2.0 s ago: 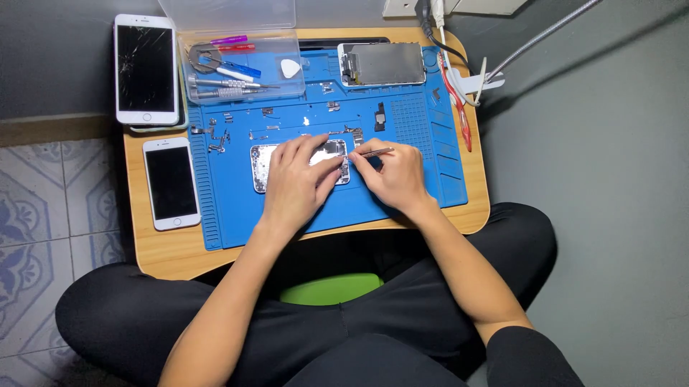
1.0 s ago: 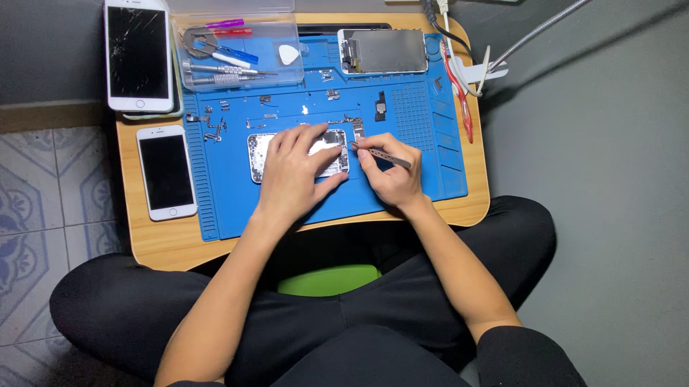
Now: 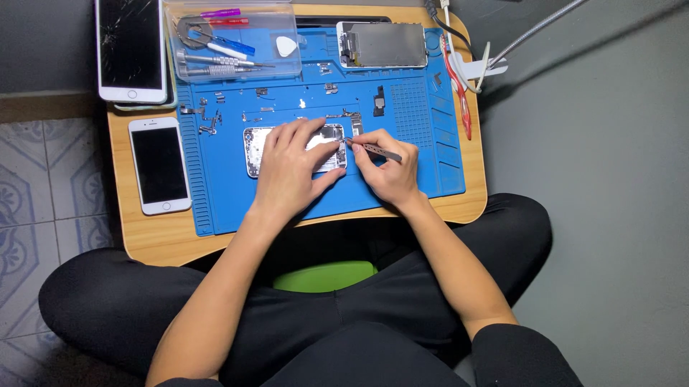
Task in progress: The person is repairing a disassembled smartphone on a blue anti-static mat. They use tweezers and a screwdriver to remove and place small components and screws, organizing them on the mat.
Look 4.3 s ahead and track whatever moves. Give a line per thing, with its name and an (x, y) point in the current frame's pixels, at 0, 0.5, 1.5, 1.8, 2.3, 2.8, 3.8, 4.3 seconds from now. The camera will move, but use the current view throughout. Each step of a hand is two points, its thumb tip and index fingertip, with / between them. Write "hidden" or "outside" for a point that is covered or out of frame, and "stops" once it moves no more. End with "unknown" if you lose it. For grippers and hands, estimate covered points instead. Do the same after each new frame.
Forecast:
curved metal tweezers: (375, 149) (374, 152) (374, 151) (374, 151) (374, 152) (437, 121) (423, 100) (424, 108)
right hand: (357, 141)/(353, 141) (355, 142)/(352, 142) (356, 142)/(352, 142) (356, 142)/(353, 142) (355, 142)/(353, 143) (425, 101)/(417, 99) (421, 100)/(421, 90) (304, 51)/(304, 53)

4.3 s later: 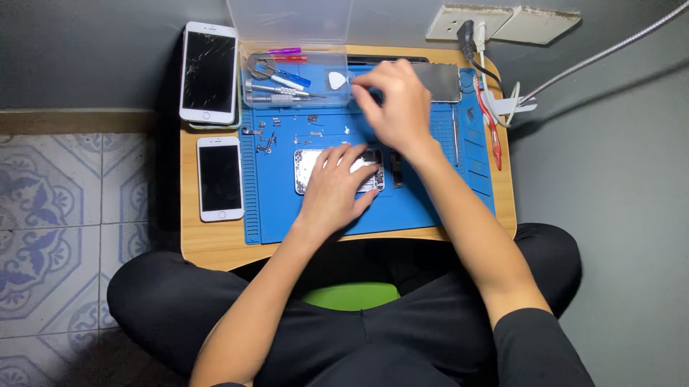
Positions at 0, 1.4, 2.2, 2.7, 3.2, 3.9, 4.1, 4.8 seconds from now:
small blue screwdriver: (289, 76) (408, 161) (404, 156) (397, 157) stops
right hand: (356, 86)/(355, 87) (398, 156)/(402, 151) (395, 160)/(412, 147) (390, 164)/(404, 151) (388, 163)/(403, 151) (389, 164)/(400, 153) (388, 164)/(397, 156) (390, 157)/(389, 152)

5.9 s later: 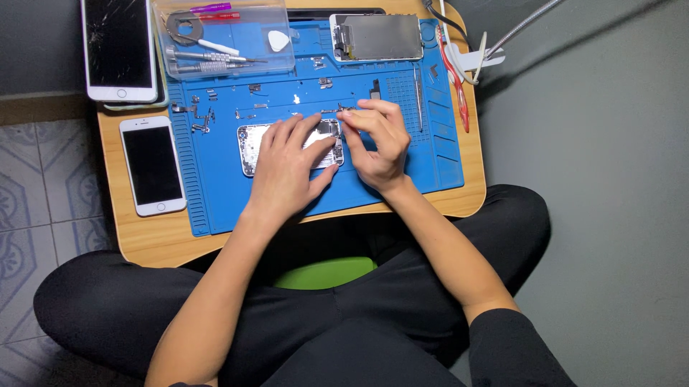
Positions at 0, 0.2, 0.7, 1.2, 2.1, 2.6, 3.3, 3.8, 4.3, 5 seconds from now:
small blue screwdriver: (344, 120) (342, 125) (341, 126) (340, 123) (345, 124) (388, 109) (304, 63) (227, 37) (219, 30) (219, 30)
right hand: (342, 119)/(339, 118) (338, 122)/(342, 121) (338, 125)/(343, 128) (331, 124)/(336, 119) (341, 120)/(345, 123) (376, 104)/(390, 89) (308, 66)/(303, 59) (228, 39)/(216, 28) (307, 36)/(305, 31) (419, 87)/(427, 86)

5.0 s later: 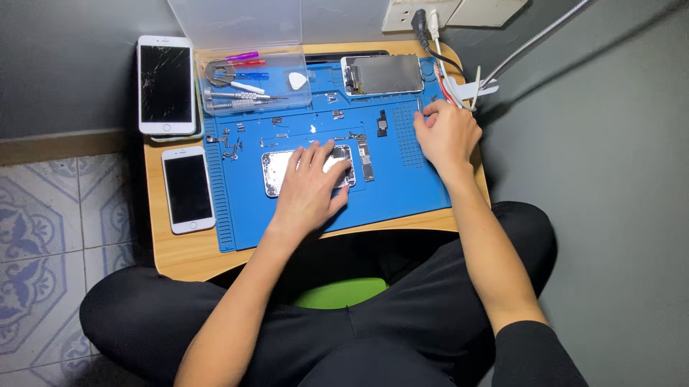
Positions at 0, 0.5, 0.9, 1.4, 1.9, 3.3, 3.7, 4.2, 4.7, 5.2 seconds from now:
curved metal tweezers: (422, 116) (408, 140) (374, 171) (375, 173) (364, 196) (367, 161) (368, 169) (360, 145) (356, 148) (356, 152)
tiny metal phone part: hidden hidden hidden (347, 180) (323, 201) hidden hidden hidden hidden hidden
left hand: (346, 186)/(347, 165) (351, 180)/(350, 156) (345, 168)/(349, 167) (341, 175)/(347, 184) (310, 194)/(313, 188) (342, 176)/(344, 173) (344, 175)/(348, 173) (337, 180)/(339, 178) (336, 179)/(343, 173) (333, 180)/(344, 169)
right hand: (421, 114)/(428, 114) (401, 141)/(402, 134) (359, 173)/(359, 172) (360, 175)/(359, 177) (359, 193)/(353, 192) (368, 164)/(356, 158) (354, 173)/(353, 174) (356, 151)/(357, 155) (351, 157)/(358, 162) (351, 159)/(348, 157)

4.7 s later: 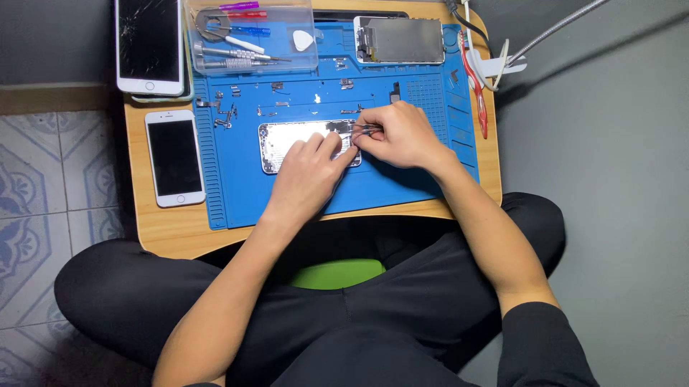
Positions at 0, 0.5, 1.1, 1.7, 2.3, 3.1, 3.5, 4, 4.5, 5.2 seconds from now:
curved metal tweezers: (368, 128) (368, 133) (369, 143) (365, 136) (367, 131) (363, 134) (366, 133) (367, 128) (392, 108) (413, 173)
left hand: (341, 160)/(349, 153) (338, 160)/(351, 149) (337, 161)/(348, 151) (340, 157)/(344, 147) (340, 156)/(346, 144) (340, 154)/(343, 144) (339, 155)/(342, 144) (338, 155)/(342, 144) (339, 157)/(342, 144) (326, 141)/(327, 141)
right hand: (360, 137)/(368, 143) (359, 139)/(356, 136) (360, 146)/(351, 137) (357, 145)/(353, 134) (356, 143)/(353, 133) (354, 142)/(356, 132) (357, 142)/(357, 135) (350, 137)/(354, 134) (387, 115)/(384, 89) (389, 162)/(385, 152)

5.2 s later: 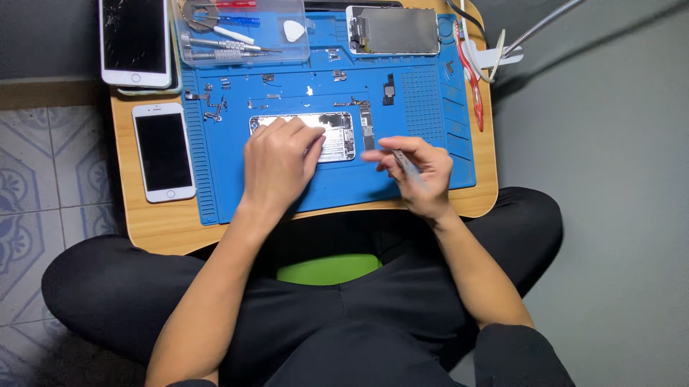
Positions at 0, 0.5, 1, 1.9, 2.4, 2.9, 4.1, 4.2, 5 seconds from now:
curved metal tweezers: (407, 168) (353, 184) (352, 190) (393, 155) (414, 157) (397, 175) (399, 169) (400, 165) (403, 157)
tiny metal phone part: hidden (322, 195) (323, 195) (351, 165) (351, 153) (352, 152) (353, 156) stops
left hand: (318, 136)/(320, 136) (312, 135)/(313, 136) (310, 136)/(312, 136) (341, 161)/(343, 163) (348, 151)/(350, 152) (349, 153)/(350, 151) (352, 158)/(353, 152) (352, 158)/(354, 153) (352, 162)/(353, 159)
right hand: (382, 156)/(379, 147) (332, 188)/(333, 185) (331, 190)/(333, 192) (364, 158)/(365, 158) (380, 152)/(388, 152) (370, 165)/(367, 167) (367, 164)/(371, 163) (371, 161)/(374, 162) (382, 155)/(380, 156)

